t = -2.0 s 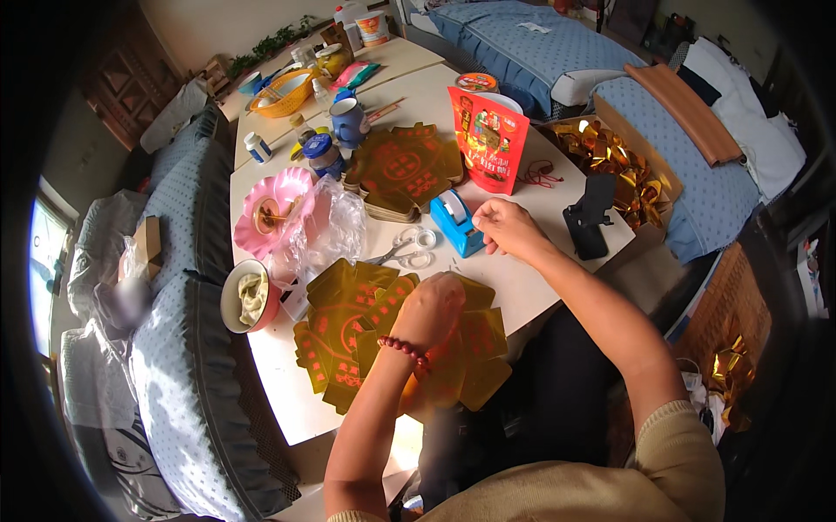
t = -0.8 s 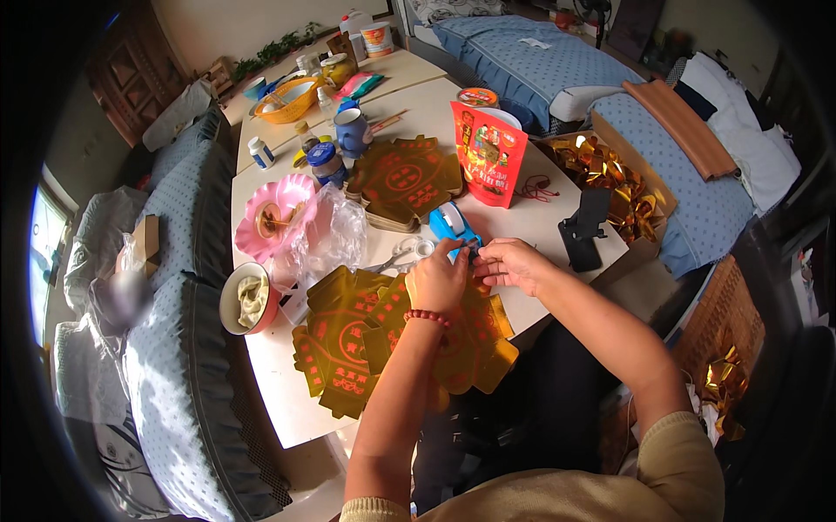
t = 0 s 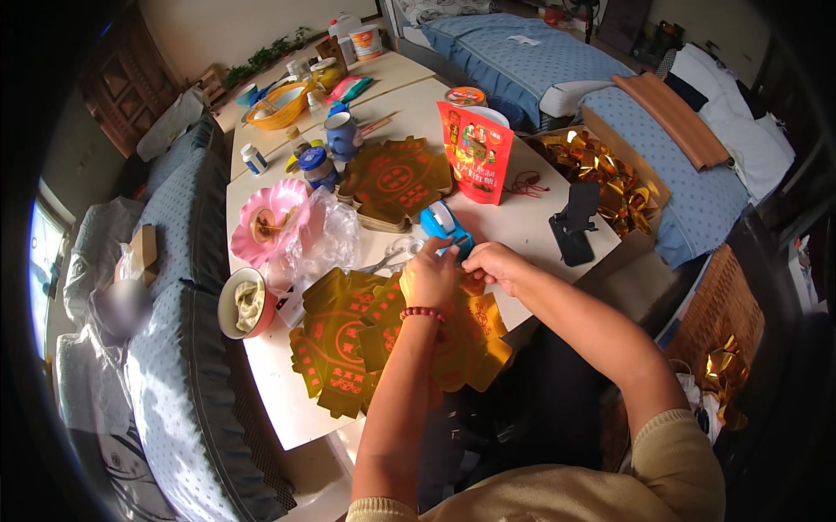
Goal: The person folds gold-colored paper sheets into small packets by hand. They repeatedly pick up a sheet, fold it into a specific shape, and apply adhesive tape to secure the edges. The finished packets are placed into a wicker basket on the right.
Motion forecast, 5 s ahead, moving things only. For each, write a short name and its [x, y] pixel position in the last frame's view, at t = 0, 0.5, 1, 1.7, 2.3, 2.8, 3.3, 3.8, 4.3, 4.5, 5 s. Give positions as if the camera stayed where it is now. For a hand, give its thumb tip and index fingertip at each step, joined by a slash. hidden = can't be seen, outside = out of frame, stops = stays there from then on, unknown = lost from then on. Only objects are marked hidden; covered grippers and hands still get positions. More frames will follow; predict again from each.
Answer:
gold paper sheet with red print: [444, 333] [445, 330] [441, 332] [437, 333] [436, 334] [435, 334] [438, 334] [434, 337] [416, 341] [422, 341] [417, 353]
left hand: [449, 249]/[447, 244] [445, 309]/[446, 279] [450, 319]/[444, 284] [453, 318]/[447, 284] [453, 317]/[447, 283] [453, 316]/[447, 284] [452, 316]/[448, 284] [451, 318]/[459, 293] [411, 378]/[414, 358] [410, 385]/[411, 368] [397, 377]/[376, 349]
right hand: [462, 263]/[466, 265] [492, 282]/[498, 286] [465, 295]/[473, 293] [463, 294]/[471, 290] [462, 293]/[470, 287] [471, 295]/[481, 277] [474, 295]/[488, 279] [473, 256]/[484, 247] [468, 271]/[474, 256] [467, 277]/[474, 262] [464, 282]/[468, 279]

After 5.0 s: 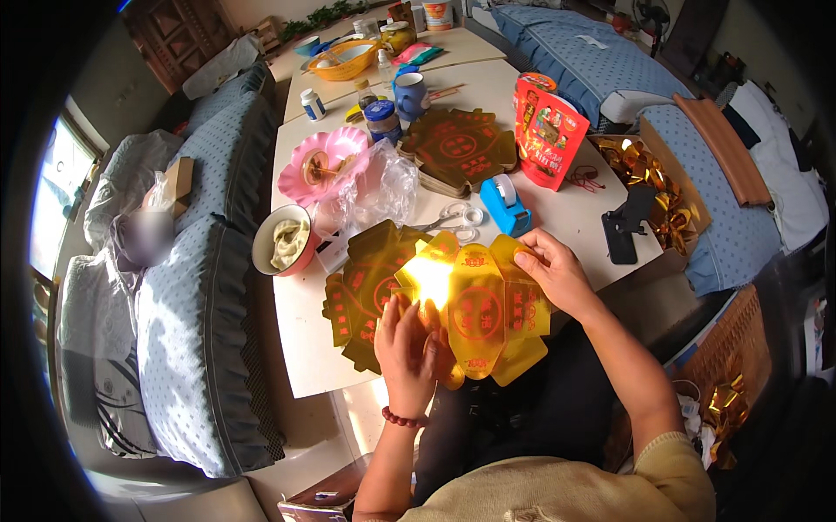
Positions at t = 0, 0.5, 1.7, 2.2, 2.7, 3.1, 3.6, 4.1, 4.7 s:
gold paper sheet with red print: [475, 311] [486, 327] [506, 327] stops
left hand: [431, 339]/[417, 307] [419, 305]/[407, 282] [475, 341]/[471, 309] [478, 339]/[473, 310] [480, 338]/[473, 310] [481, 339]/[476, 305] stops
right hand: [516, 256]/[520, 254] [511, 261]/[514, 253] [518, 206]/[520, 215] [529, 208]/[527, 217] [524, 224]/[522, 232] [490, 273]/[499, 274] [499, 279]/[449, 266] [485, 278]/[435, 284] [472, 285]/[433, 287]

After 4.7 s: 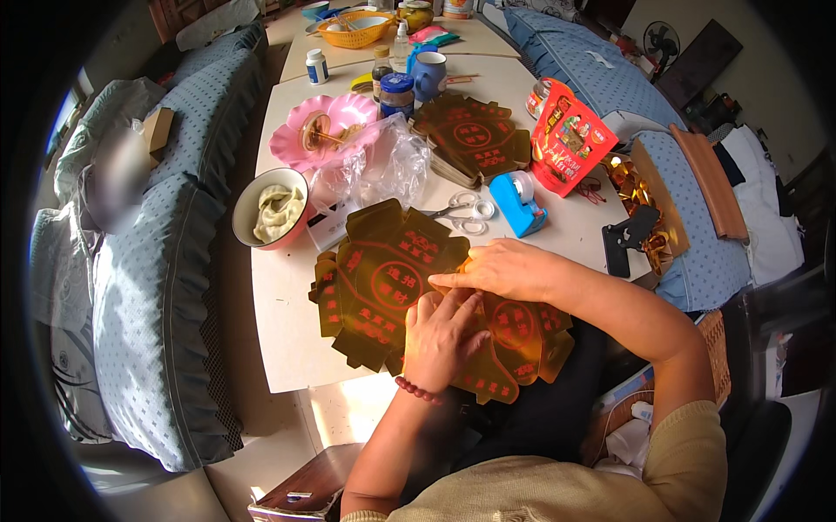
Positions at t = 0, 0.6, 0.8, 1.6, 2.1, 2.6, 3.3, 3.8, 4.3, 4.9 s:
gold paper sheet with red print: [509, 325] [508, 326] [510, 323] [501, 327] [505, 322] [519, 313] [521, 380] [521, 417] [527, 428] [510, 442]
left hand: [483, 336]/[481, 298] [483, 336]/[479, 297] [482, 336]/[479, 297] [478, 333]/[478, 284] [485, 325]/[474, 278] [432, 313]/[433, 281] [480, 346]/[471, 334] [499, 373]/[489, 376] [468, 387]/[466, 385] [522, 404]/[518, 412]
right hand: [474, 280]/[433, 278] [479, 268]/[448, 244] [496, 250]/[472, 227] [512, 304]/[489, 278] [571, 305]/[578, 303] [573, 321]/[570, 320] [577, 366]/[575, 363] [541, 389]/[565, 349] [541, 399]/[546, 349] [541, 417]/[539, 370]

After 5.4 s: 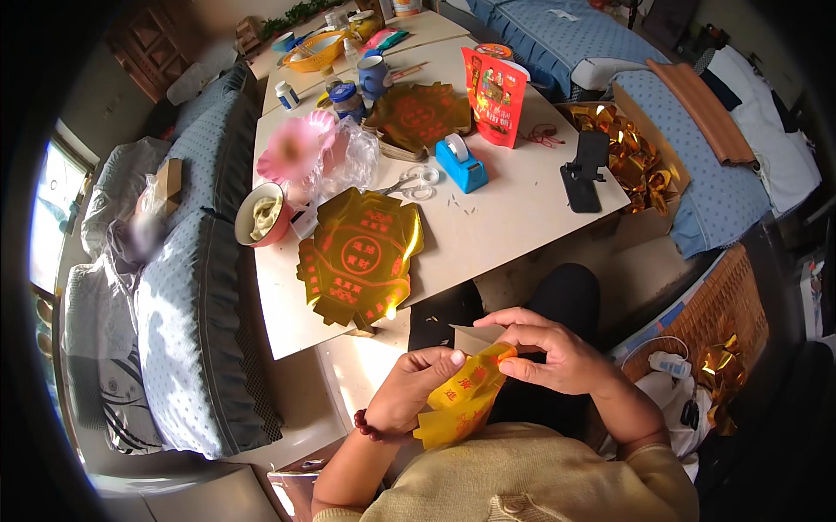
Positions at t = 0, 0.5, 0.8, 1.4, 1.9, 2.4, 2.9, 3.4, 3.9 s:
left hand: [449, 347]/[472, 366] [436, 352]/[461, 351] [458, 365]/[467, 355] [477, 387]/[481, 370] [483, 387]/[493, 373] [479, 388]/[484, 376] [486, 395]/[489, 382] [491, 402]/[492, 385] [470, 436]/[479, 428]
right hand: [502, 373]/[495, 358] [500, 384]/[504, 378] [504, 406]/[511, 391] [498, 392]/[506, 380] [492, 394]/[505, 388] [488, 397]/[501, 391] [495, 384]/[508, 383] [499, 386]/[515, 383] [503, 374]/[519, 371]

